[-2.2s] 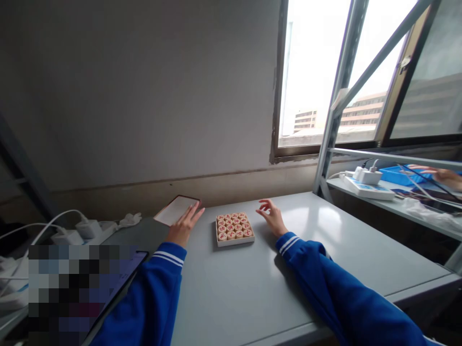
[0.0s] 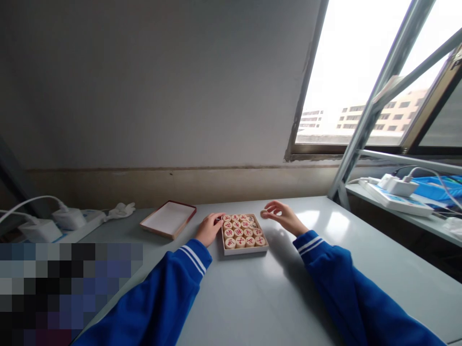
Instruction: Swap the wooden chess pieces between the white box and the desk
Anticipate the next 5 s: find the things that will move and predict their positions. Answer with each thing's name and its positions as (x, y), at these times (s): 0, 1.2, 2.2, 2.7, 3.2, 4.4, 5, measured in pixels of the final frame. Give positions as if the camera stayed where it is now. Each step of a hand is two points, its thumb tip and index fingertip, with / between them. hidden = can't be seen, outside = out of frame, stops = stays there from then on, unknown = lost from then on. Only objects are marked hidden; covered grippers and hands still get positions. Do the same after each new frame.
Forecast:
round wooden chess piece, red character: (265, 214) (312, 215) stops
round wooden chess piece, red character: (257, 232) (274, 224) (319, 221) stops
round wooden chess piece, red character: (245, 224) (245, 224) (245, 224) (245, 224) (245, 224) (245, 224) (255, 228)
right hand: (262, 215)/(266, 213) (272, 221)/(279, 220) (266, 215)/(265, 205) (265, 218)/(258, 211) (302, 212)/(293, 208) (291, 210)/(287, 204) (255, 233)/(253, 226)

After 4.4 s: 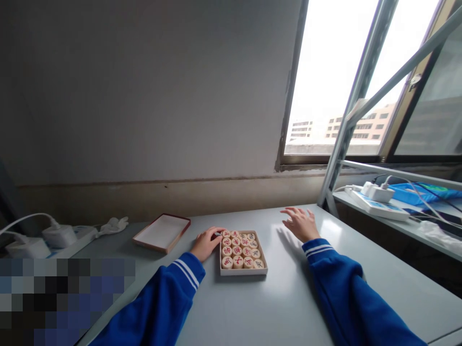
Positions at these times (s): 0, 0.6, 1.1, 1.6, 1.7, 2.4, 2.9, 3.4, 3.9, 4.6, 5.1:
round wooden chess piece, red character: (245, 242) (248, 240) (279, 221) (294, 227) (294, 227) (294, 227) (294, 227) (294, 227) (294, 227) hidden hidden
round wooden chess piece, red character: (247, 251) (247, 251) (247, 251) (249, 247) (259, 241) (300, 232) (300, 232) (300, 232) (300, 232) hidden hidden
round wooden chess piece, red character: (249, 262) (249, 262) (249, 262) (249, 262) (249, 262) (248, 260) (297, 239) (307, 239) stops
round wooden chess piece, red character: (235, 235) (235, 235) (235, 235) (235, 235) (235, 235) (235, 235) (235, 235) (235, 235) (235, 240) (269, 229) (283, 224)
right hand: (282, 221)/(278, 215) (248, 245)/(246, 238) (279, 226)/(274, 219) (251, 251)/(246, 244) (259, 244)/(255, 240) (250, 267)/(243, 260) (292, 240)/(287, 234) (241, 241)/(231, 235) (240, 239)/(234, 231) (267, 223)/(270, 222) (303, 215)/(301, 215)

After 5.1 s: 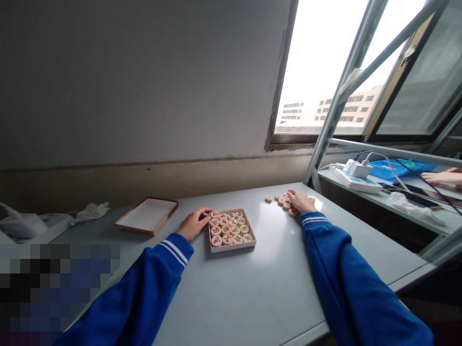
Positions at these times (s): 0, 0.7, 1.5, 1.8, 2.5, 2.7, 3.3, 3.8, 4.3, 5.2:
round wooden chess piece, red character: (224, 220) (224, 220) (224, 220) (224, 223) (232, 217) (260, 205) (275, 205) stops
round wooden chess piece, red character: (225, 229) (225, 229) (225, 229) (225, 229) (225, 229) (225, 229) (225, 229) (225, 229) (275, 204) (283, 210)
right hand: (289, 192)/(287, 193) (262, 205)/(257, 205) (231, 230)/(225, 229) (229, 233)/(222, 228) (232, 220)/(233, 214) (260, 205)/(262, 203) (232, 236)/(223, 230) (229, 233)/(224, 228) (279, 209)/(271, 205) (230, 243)/(225, 239)

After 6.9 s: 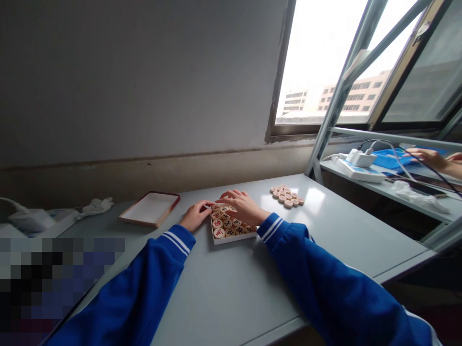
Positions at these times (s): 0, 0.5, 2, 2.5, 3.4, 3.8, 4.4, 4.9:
round wooden chess piece, red character: (216, 209) (217, 207) (266, 188) (266, 188) (266, 188) (266, 188) hidden hidden
round wooden chess piece, red character: (217, 215) (217, 215) (217, 215) (219, 214) (270, 193) (270, 193) hidden hidden
round wooden chess piece, red character: (217, 223) (217, 223) (217, 223) (217, 223) (216, 224) (240, 206) hidden hidden
right hand: (226, 211)/(216, 203) (219, 211)/(215, 204) (223, 221)/(216, 213) (220, 220)/(218, 212) (224, 229)/(212, 225) (240, 209)/(236, 205) (262, 194)/(260, 185) (267, 193)/(262, 187)

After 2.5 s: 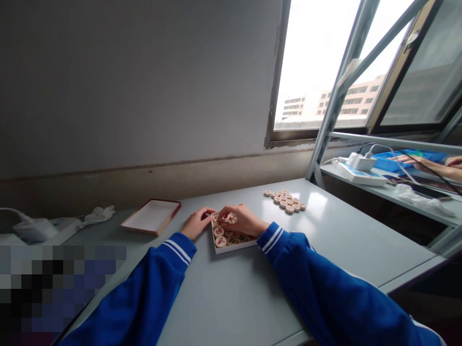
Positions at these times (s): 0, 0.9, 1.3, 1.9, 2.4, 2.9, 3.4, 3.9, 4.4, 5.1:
round wooden chess piece, red character: (220, 221) (272, 200) (272, 200) hidden hidden hidden hidden hidden hidden hidden
round wooden chess piece, red character: (219, 232) (218, 232) (242, 213) hidden hidden (277, 208) (276, 208) hidden hidden hidden
round wooden chess piece, red character: (221, 241) (221, 241) (221, 241) (221, 241) (221, 241) (221, 241) (219, 242) (245, 221) (268, 209) (295, 226)
right hand: (222, 227)/(220, 219) (226, 237)/(214, 233) (241, 216)/(238, 213) (264, 200)/(261, 191) (269, 199)/(264, 193) (273, 210)/(275, 208) (226, 244)/(217, 239) (245, 228)/(242, 219) (271, 213)/(267, 205) (294, 226)/(297, 224)

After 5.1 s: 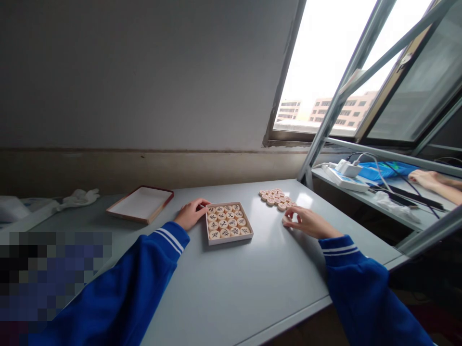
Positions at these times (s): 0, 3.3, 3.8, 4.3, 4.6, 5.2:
round wooden chess piece, red character: (287, 222) (276, 212) (276, 212) hidden hidden hidden

